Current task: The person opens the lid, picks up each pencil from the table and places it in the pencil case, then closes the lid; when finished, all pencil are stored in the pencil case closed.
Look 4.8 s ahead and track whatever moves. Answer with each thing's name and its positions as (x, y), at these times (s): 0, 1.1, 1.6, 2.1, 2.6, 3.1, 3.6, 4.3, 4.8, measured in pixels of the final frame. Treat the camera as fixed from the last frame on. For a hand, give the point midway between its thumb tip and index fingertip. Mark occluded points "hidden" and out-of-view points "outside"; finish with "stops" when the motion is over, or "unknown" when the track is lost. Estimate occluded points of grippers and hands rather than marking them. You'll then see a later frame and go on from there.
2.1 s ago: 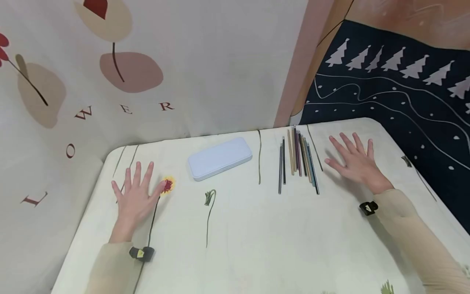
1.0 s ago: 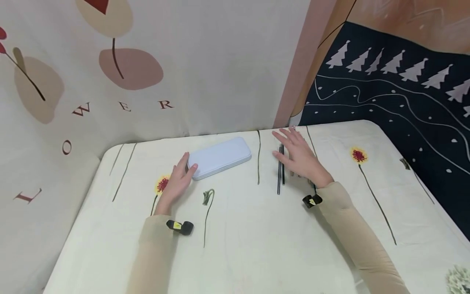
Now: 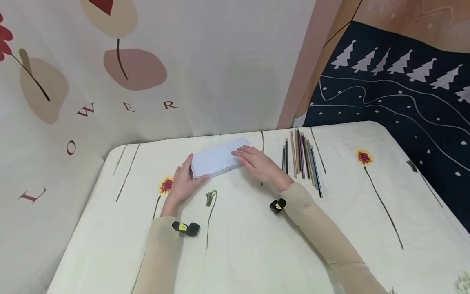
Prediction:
right hand: (229, 156) (218, 157) (218, 158) (224, 151) (221, 159) stops

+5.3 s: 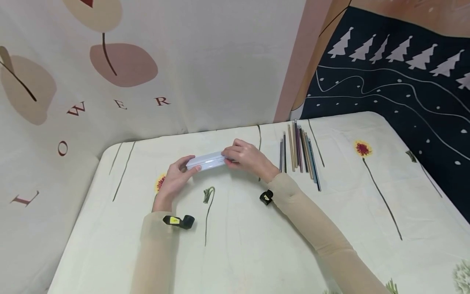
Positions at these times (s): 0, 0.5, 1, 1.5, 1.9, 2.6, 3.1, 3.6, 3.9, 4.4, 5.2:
light blue pencil case: (214, 160) (214, 160) (214, 160) (220, 162) (222, 162) (222, 160) (222, 157) stops
right hand: (217, 157) (218, 156) (217, 156) (225, 148) (232, 143) (232, 132) (231, 127) (231, 126) (231, 125) (243, 117) (280, 122)

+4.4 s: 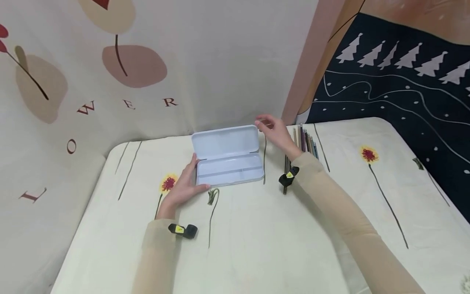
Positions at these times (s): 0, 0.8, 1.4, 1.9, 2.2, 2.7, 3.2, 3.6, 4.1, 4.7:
dark blue pencil: (320, 169) (320, 169) (320, 169) (320, 169) (320, 169) (319, 168) (318, 163) (319, 162) (323, 159) (318, 152)
right hand: (249, 120) (286, 125) (312, 133) (316, 149) (315, 156) (312, 156) (311, 151) stops

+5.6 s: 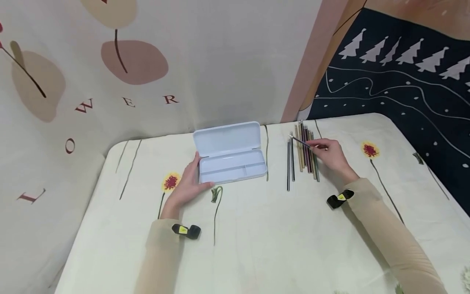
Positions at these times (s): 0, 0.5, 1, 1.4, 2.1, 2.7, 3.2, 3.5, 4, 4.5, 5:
dark blue pencil: (311, 148) (296, 147) (280, 149) (270, 152) (250, 155) (234, 157) (231, 161) (229, 165) (230, 167) hidden hidden
right hand: (304, 144) (288, 145) (273, 148) (263, 150) (241, 155) (226, 157) (221, 161) (219, 166) (221, 166) (229, 162) (245, 158)

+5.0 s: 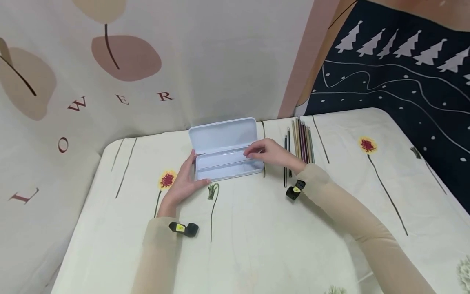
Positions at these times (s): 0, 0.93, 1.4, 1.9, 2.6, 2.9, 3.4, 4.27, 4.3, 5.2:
light blue pencil case: (226, 149) (229, 142) (231, 139) (230, 139) (231, 138) (231, 139) (231, 139) hidden hidden hidden
teal green pencil: (312, 152) (312, 152) (312, 152) (312, 152) (312, 150) (313, 149) (313, 148) (314, 143) (313, 143) (286, 145)
left hand: (195, 165) (197, 155) stops
right hand: (241, 155) (297, 146) (305, 146) (308, 145) (305, 144) (306, 143) (307, 143) (309, 140) (309, 141) (281, 145)

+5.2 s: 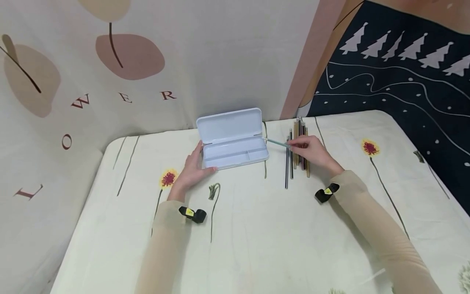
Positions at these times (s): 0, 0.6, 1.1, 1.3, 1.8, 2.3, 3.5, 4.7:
teal green pencil: (288, 146) (270, 146) (252, 143) (245, 144) (231, 147) (232, 150) hidden hidden
right hand: (283, 146) (264, 144) (246, 143) (239, 144) (226, 147) (227, 149) (232, 148) (259, 146)

